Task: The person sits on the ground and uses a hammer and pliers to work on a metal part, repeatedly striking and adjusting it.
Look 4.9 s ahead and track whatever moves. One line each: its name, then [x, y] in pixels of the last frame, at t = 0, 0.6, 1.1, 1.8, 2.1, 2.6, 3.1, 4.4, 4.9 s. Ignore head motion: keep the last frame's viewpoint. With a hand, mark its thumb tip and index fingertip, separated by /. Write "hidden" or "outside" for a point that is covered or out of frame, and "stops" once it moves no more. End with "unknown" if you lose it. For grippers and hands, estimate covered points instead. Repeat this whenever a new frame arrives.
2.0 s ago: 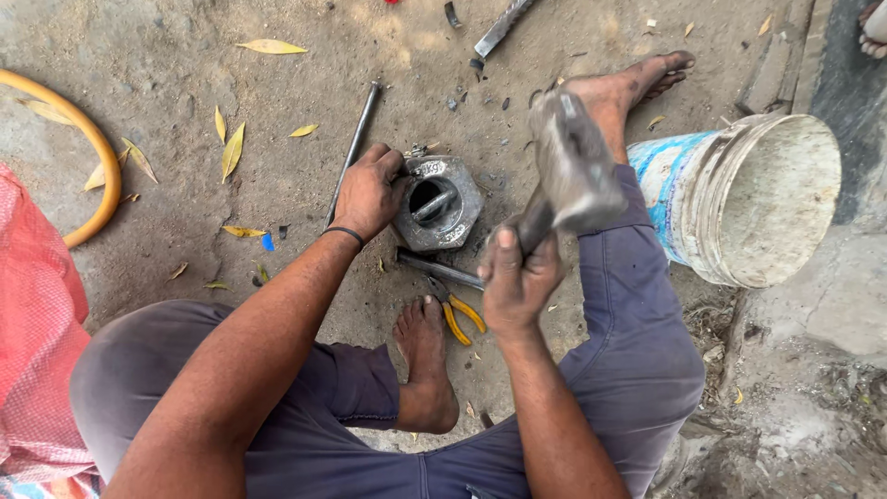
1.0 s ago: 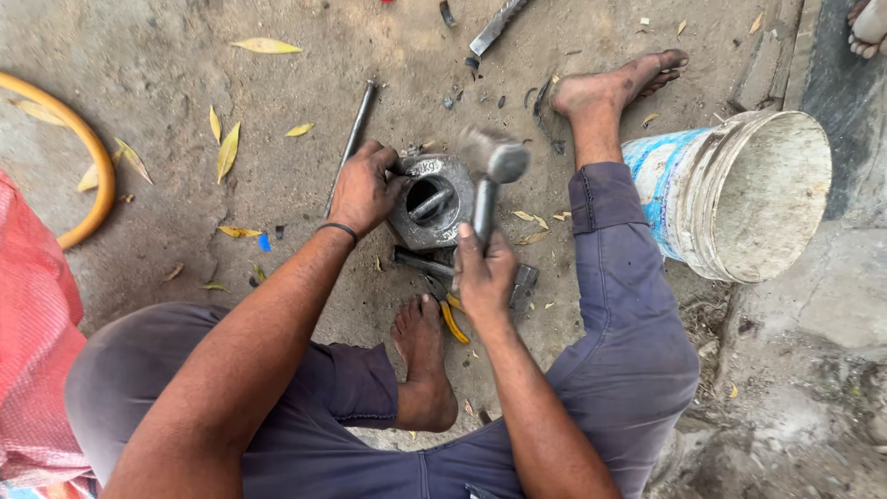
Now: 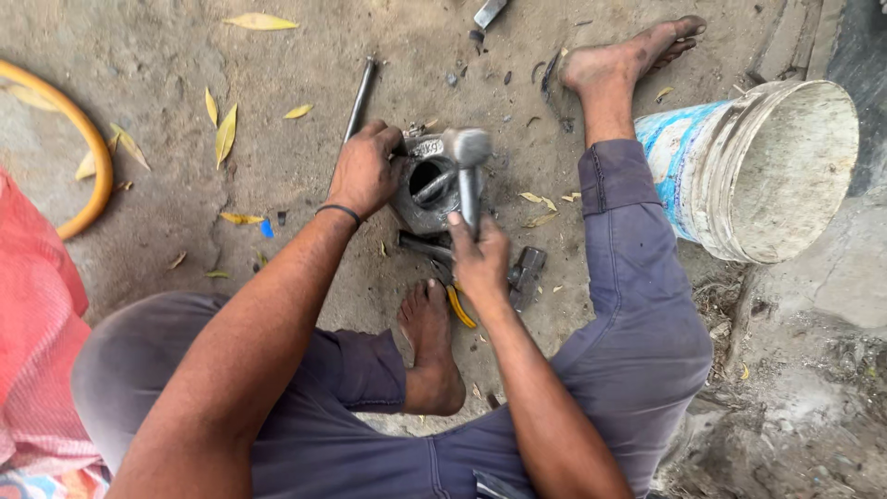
steel-handled sledge hammer: [468, 183] [485, 175] [485, 180] [507, 181] [471, 192] [464, 191] [498, 190] [614, 256] [581, 238]
long steel chisel rod: [355, 114] [355, 114] [355, 114] [355, 114] [355, 114] [352, 120] [343, 115] [708, 277] [484, 163]
left hand: [403, 161]/[400, 146] [403, 161]/[398, 144] [401, 160]/[399, 144] [420, 151]/[421, 144] [410, 153]/[413, 149] [369, 129]/[351, 121] [353, 109]/[330, 97] [638, 131]/[593, 110] [473, 106]/[452, 103]
right hand: [455, 217]/[457, 226] [466, 215]/[467, 225] [463, 211]/[466, 223] [477, 217]/[480, 233] [449, 223]/[456, 242] [441, 218]/[443, 236] [469, 218]/[469, 236] [574, 267]/[565, 281] [541, 261]/[539, 271]

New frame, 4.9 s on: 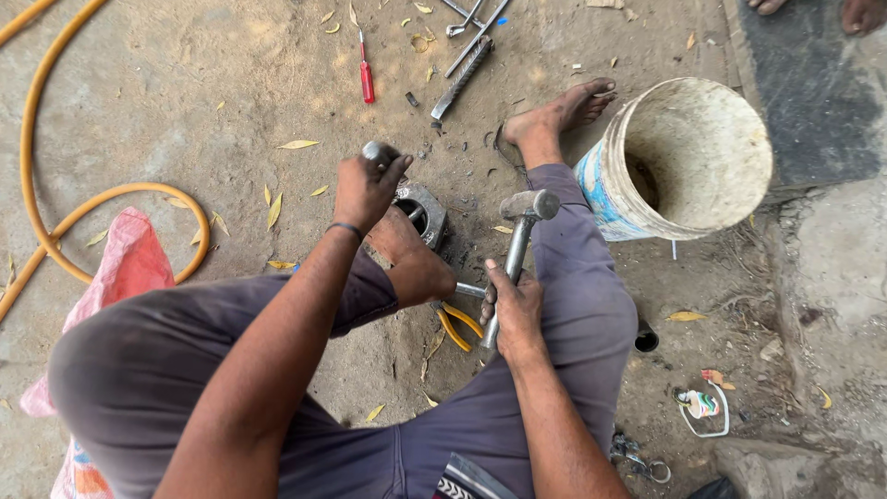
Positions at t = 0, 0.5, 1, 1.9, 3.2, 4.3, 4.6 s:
steel-handled sledge hammer: [520, 243] [493, 256] [496, 258] [464, 235] [492, 243] [489, 252] [509, 245]
long steel chisel rod: [377, 169] [367, 184] [401, 203] [419, 199] [378, 185] [398, 190] [353, 168]
left hand: [408, 159]/[399, 162] [390, 180]/[380, 192] [412, 202]/[399, 196] [428, 206]/[420, 195] [399, 183]/[384, 190] [414, 183]/[401, 179] [379, 162]/[373, 179]
right hand: [489, 264]/[494, 277] [467, 281]/[476, 296] [467, 282]/[478, 300] [449, 270]/[458, 290] [472, 269]/[476, 292] [471, 280]/[477, 297] [488, 275]/[487, 290]

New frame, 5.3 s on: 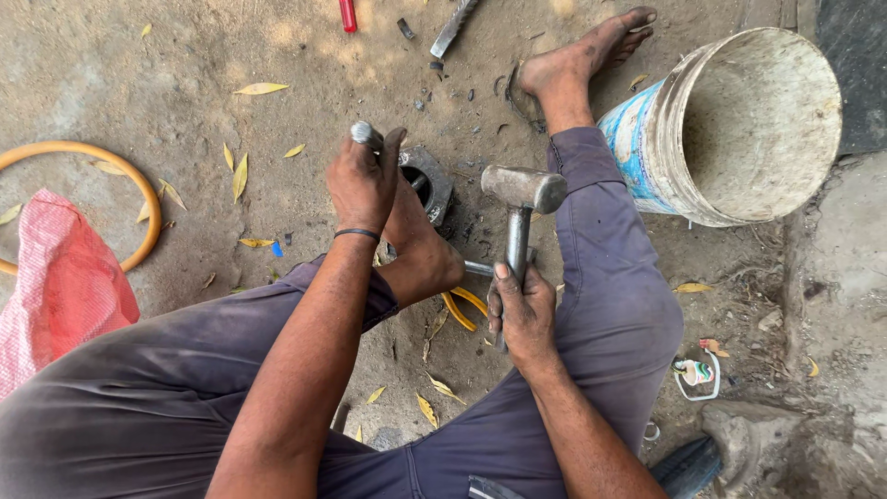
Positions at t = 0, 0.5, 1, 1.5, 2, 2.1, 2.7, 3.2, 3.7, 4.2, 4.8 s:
steel-handled sledge hammer: [518, 233] [510, 233] [503, 231] [503, 233] [503, 234] [501, 235] [552, 234] [757, 247] [552, 238] [538, 239] [521, 254]
long steel chisel rod: [374, 146] [365, 130] [338, 134] [358, 141] [367, 146] [364, 144] [432, 149] [443, 144] [446, 161] [300, 94] hidden
left hand: [401, 134]/[380, 151] [390, 130]/[376, 133] [362, 112]/[370, 129] [383, 114]/[382, 147] [393, 119]/[385, 151] [393, 119]/[387, 152] [455, 129]/[439, 144] [464, 124]/[451, 134] [467, 153]/[456, 151] [297, 57]/[318, 55] [221, 193]/[196, 181]
right hand: [499, 267]/[498, 284] [491, 268]/[493, 284] [480, 271]/[484, 284] [479, 271]/[486, 287] [478, 274]/[485, 291] [477, 274]/[485, 291] [523, 274]/[525, 284] [619, 223]/[619, 232] [529, 275]/[533, 283] [520, 267]/[524, 278] [506, 285]/[508, 289]

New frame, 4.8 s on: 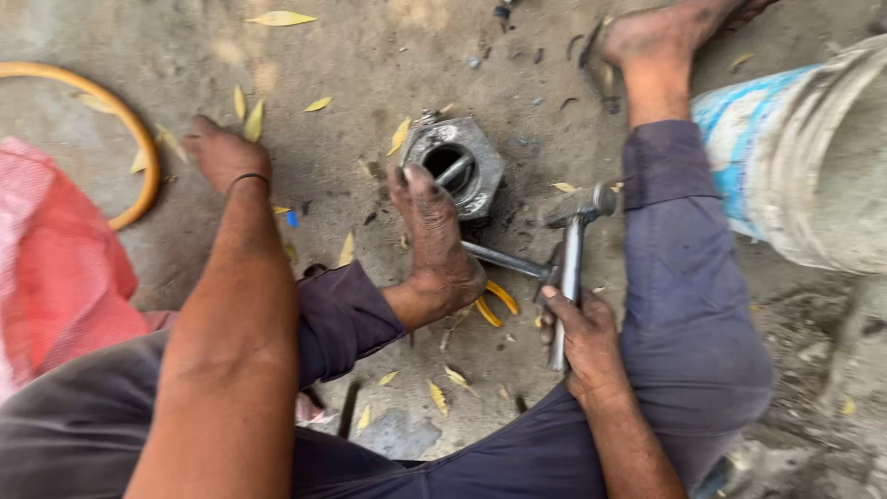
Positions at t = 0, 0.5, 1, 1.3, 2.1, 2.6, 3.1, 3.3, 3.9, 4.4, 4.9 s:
steel-handled sledge hammer: [572, 256] [516, 245] [510, 238] stops
small metal chain piece: [427, 121] [427, 121] hidden hidden [406, 111] [429, 118] [470, 125] [490, 137] hidden hidden hidden
left hand: [229, 136]/[200, 118] [199, 124]/[200, 119] [249, 92]/[248, 87] [491, 148]/[492, 145] [417, 119]/[422, 102] [439, 118]/[443, 103] [489, 145]/[503, 108] [508, 155]/[524, 117] [496, 171]/[507, 171] [495, 169]/[503, 162] [486, 182]/[502, 168]
right hand: [549, 288]/[549, 290] [506, 294]/[518, 274] [471, 291]/[496, 289] [458, 280]/[481, 270] [474, 301]/[491, 282] [474, 291]/[495, 273] [469, 292]/[485, 271] [467, 296]/[486, 270] [458, 310]/[477, 289] [455, 318]/[474, 293] [455, 320]/[475, 296]

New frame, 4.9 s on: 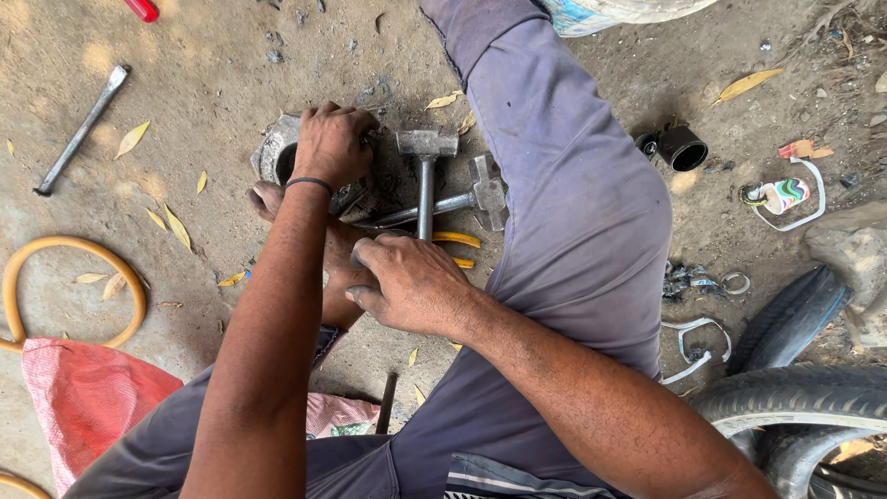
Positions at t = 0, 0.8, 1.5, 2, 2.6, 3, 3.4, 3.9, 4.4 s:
pink woven sack: [90, 402] [90, 402] [90, 402] [90, 402] [90, 402] [90, 402] [90, 402] [90, 402] [238, 445]
left hand: [369, 146]/[377, 123] [372, 77]/[364, 75] [342, 124]/[336, 113] [277, 154]/[265, 142] [190, 280]/[173, 254] [42, 316]/outside [130, 419]/[125, 415] outside [283, 377]/[283, 368]
right hand: [353, 298]/[370, 266] [363, 290]/[372, 264] [390, 288]/[394, 269] [407, 150]/[413, 155] [420, 139]/[421, 144] [430, 157]/[432, 156] [416, 170]/[420, 158] [435, 163]/[442, 154] [419, 185]/[425, 175]

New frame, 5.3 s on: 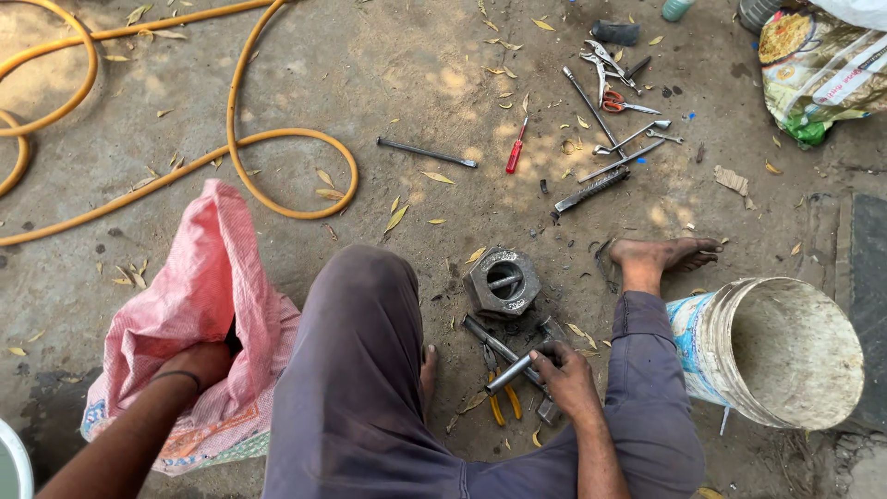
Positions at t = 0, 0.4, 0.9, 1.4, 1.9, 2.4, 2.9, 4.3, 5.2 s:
pink woven sack: [187, 340] [185, 322] [177, 313] [179, 321] [185, 326] [186, 326] [189, 329] [188, 280] [188, 280]
black cylindrical part: hidden hidden hidden hidden hidden hidden hidden [174, 236] [544, 318]
left hand: [241, 354]/[237, 355] [253, 329]/[245, 328] [247, 316]/[241, 312] [244, 310]/[235, 297] [251, 317]/[241, 307] [253, 323]/[245, 318] [258, 329]/[250, 327] [180, 245]/[152, 227] [540, 331]/[550, 306]
right hand: [533, 356]/[536, 354] [528, 358]/[534, 357] [530, 356]/[535, 355] [532, 356]/[534, 355] [533, 357]/[535, 356] [532, 356]/[536, 356] [534, 357]/[536, 357] [526, 354]/[531, 350] [560, 307]/[536, 310]

